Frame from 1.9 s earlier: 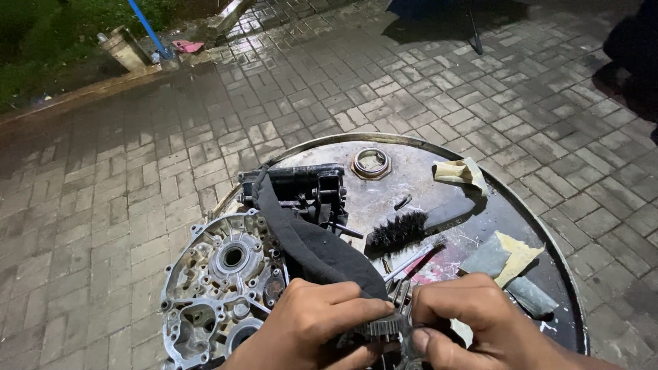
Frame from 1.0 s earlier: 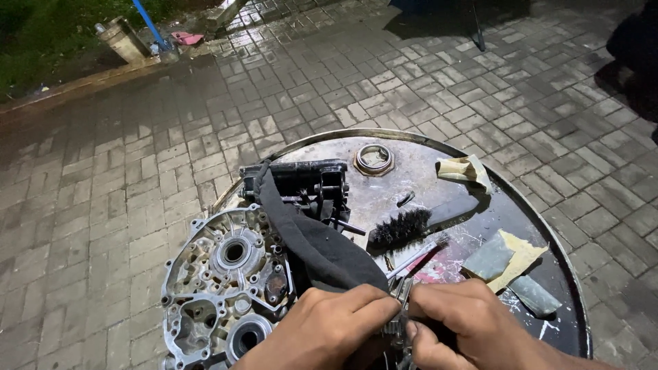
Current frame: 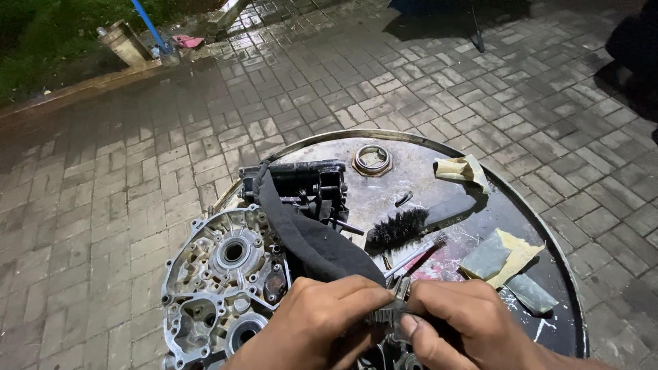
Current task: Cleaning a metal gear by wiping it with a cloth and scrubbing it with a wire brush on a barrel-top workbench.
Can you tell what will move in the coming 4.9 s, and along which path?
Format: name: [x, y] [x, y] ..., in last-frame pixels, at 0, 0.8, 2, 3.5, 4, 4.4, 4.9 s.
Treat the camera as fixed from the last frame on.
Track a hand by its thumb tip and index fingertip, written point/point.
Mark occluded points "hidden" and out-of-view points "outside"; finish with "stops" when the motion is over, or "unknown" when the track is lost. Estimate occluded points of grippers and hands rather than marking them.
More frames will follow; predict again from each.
small toothed metal gear: [382, 316] [381, 315] [396, 329] [393, 329] [388, 323] stops
small dark grey scrap of abrasive cloth: [400, 317] [398, 313] [415, 296] [416, 298] [411, 321] [414, 329] [407, 317]
left hand: [383, 324]/[393, 300] [379, 320]/[389, 298] [384, 339]/[404, 312] [386, 328]/[402, 310] [377, 332]/[397, 304] [391, 329]/[401, 308] [387, 327]/[401, 303]
right hand: [404, 321]/[421, 335] [404, 313]/[422, 328] [427, 291]/[442, 312] [426, 291]/[441, 306] [413, 313]/[437, 333] [419, 313]/[440, 335] [413, 310]/[439, 329]

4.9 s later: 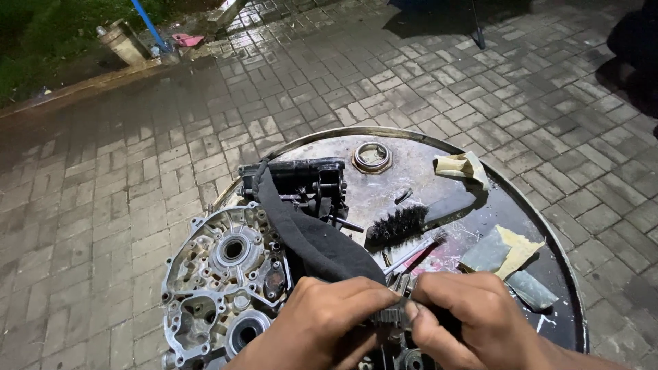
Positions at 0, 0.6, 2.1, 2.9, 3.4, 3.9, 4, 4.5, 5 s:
small toothed metal gear: [385, 316] [386, 312] [377, 296] [380, 296] [381, 300] [382, 301] [382, 302] [379, 301] [381, 306]
small dark grey scrap of abrasive cloth: [404, 313] [408, 324] [392, 289] [394, 290] [399, 294] [391, 290] [391, 288] [405, 297] [404, 319]
left hand: [385, 323]/[399, 299] [380, 324]/[395, 295] [373, 297]/[384, 276] [372, 305]/[386, 277] [375, 310]/[390, 284] [369, 299]/[381, 281] [374, 301]/[381, 279] [383, 312]/[389, 284] [384, 316]/[391, 286]
right hand: [410, 306]/[437, 324] [411, 319]/[438, 334] [397, 299]/[414, 312] [397, 296]/[412, 312] [399, 302]/[424, 317] [396, 302]/[420, 316] [395, 300]/[420, 317] [415, 301]/[417, 315] [411, 314]/[416, 322]

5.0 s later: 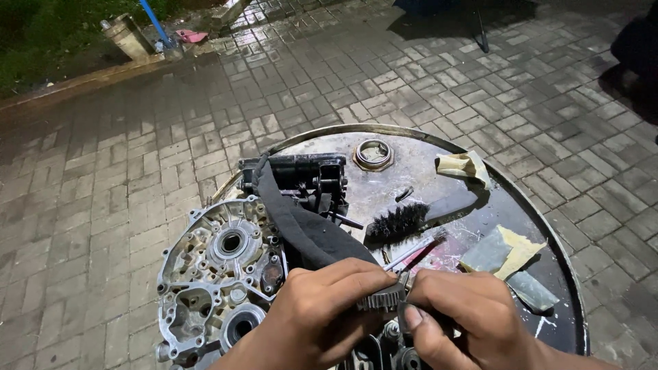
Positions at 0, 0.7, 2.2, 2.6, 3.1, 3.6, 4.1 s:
small toothed metal gear: [380, 299] [382, 300] [386, 302] [384, 302] [386, 305] [386, 302] [390, 311]
small dark grey scrap of abrasive cloth: [404, 313] [399, 322] [402, 303] [398, 298] [399, 301] [399, 295] [417, 297]
left hand: [384, 310]/[391, 280] [384, 309]/[394, 271] [377, 300]/[388, 272] [376, 296]/[387, 273] [379, 299]/[387, 273] [379, 299]/[389, 274] [390, 319]/[400, 285]
right hand: [411, 308]/[416, 317] [406, 313]/[410, 326] [410, 304]/[430, 328] [405, 303]/[416, 317] [406, 305]/[423, 323] [404, 301]/[413, 315] [430, 289]/[432, 313]

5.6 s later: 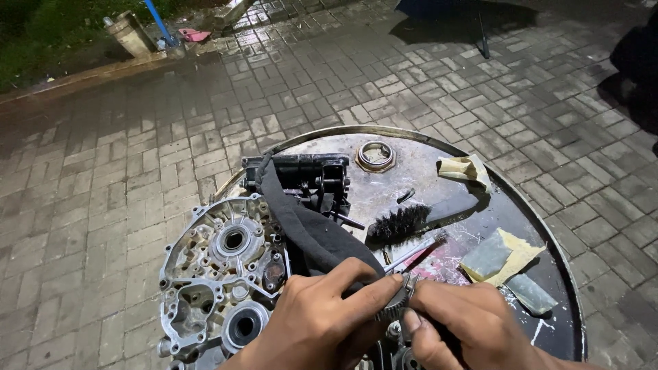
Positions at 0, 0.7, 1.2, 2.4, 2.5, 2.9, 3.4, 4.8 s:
small dark grey scrap of abrasive cloth: [405, 319] [405, 300] [421, 311] [409, 311] [409, 318] [413, 323] [410, 314] [406, 319]
left hand: [378, 309]/[398, 277] [391, 314]/[399, 283] [394, 323]/[406, 287] [382, 316]/[403, 287] [387, 316]/[402, 281] [384, 328]/[408, 292] [382, 325]/[404, 289] [384, 311]/[398, 282]
right hand: [411, 314]/[409, 323] [412, 307]/[438, 330] [430, 303]/[445, 331] [421, 313]/[437, 333] [414, 316]/[424, 334] [420, 320]/[438, 340] [417, 315]/[438, 336] [410, 316]/[434, 337]

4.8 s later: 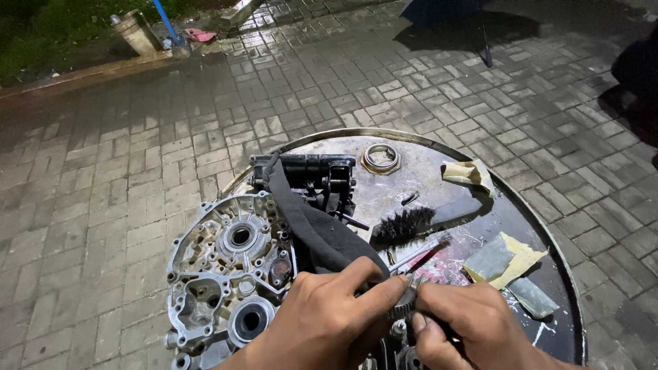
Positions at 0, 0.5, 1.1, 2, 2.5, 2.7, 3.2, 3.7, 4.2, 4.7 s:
small toothed metal gear: [401, 307] [403, 310] [402, 308] [405, 317] [400, 319] [397, 319] [395, 314] stops
small dark grey scrap of abrasive cloth: [413, 317] [413, 311] [411, 313] [436, 310] [431, 329] [425, 337] [423, 325] [429, 313] [416, 293] [422, 327]
left hand: [392, 307]/[406, 280] [400, 312]/[407, 286] [395, 311]/[401, 289] [396, 327]/[420, 297] [410, 331]/[419, 295] [408, 331]/[417, 296] [407, 332]/[415, 285] [409, 333]/[419, 282] [397, 335]/[414, 280] [398, 333]/[407, 289]
right hand: [417, 313]/[441, 335] [414, 315]/[436, 333] [411, 314]/[435, 334] [445, 296]/[456, 322] [440, 319]/[451, 334] [432, 324]/[450, 341] [431, 315]/[440, 333] [439, 304]/[447, 325] [430, 294]/[435, 309] [431, 319]/[442, 334]

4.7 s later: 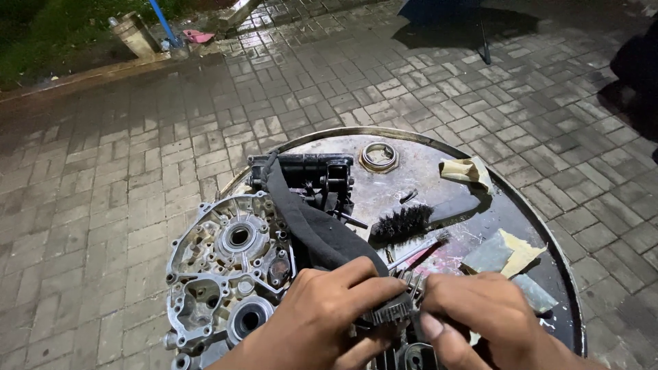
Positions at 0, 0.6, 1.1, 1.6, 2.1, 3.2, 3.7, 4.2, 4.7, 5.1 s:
small toothed metal gear: [389, 311] [390, 317] [393, 316] [389, 314] [380, 297] [362, 273] [360, 269] [364, 268] [366, 273] [366, 280]
small dark grey scrap of abrasive cloth: [418, 324] [408, 316] [410, 315] [411, 305] [409, 291] [373, 270] [373, 263] [377, 266] [391, 245] [378, 287]
left hand: [395, 330]/[403, 286] [384, 331]/[403, 292] [403, 325]/[394, 301] [393, 328]/[407, 294] [397, 318]/[396, 297] [353, 226]/[353, 268] [353, 224]/[355, 267] [355, 232]/[364, 273] [362, 226]/[375, 269] [363, 236]/[374, 276]
right hand: [427, 316]/[438, 331] [415, 314]/[421, 322] [416, 307]/[435, 327] [416, 302]/[423, 306] [418, 290]/[418, 289] [379, 280]/[386, 280] [375, 280]/[380, 281] [375, 281]/[385, 285] [399, 251]/[395, 252] [381, 283]/[395, 289]

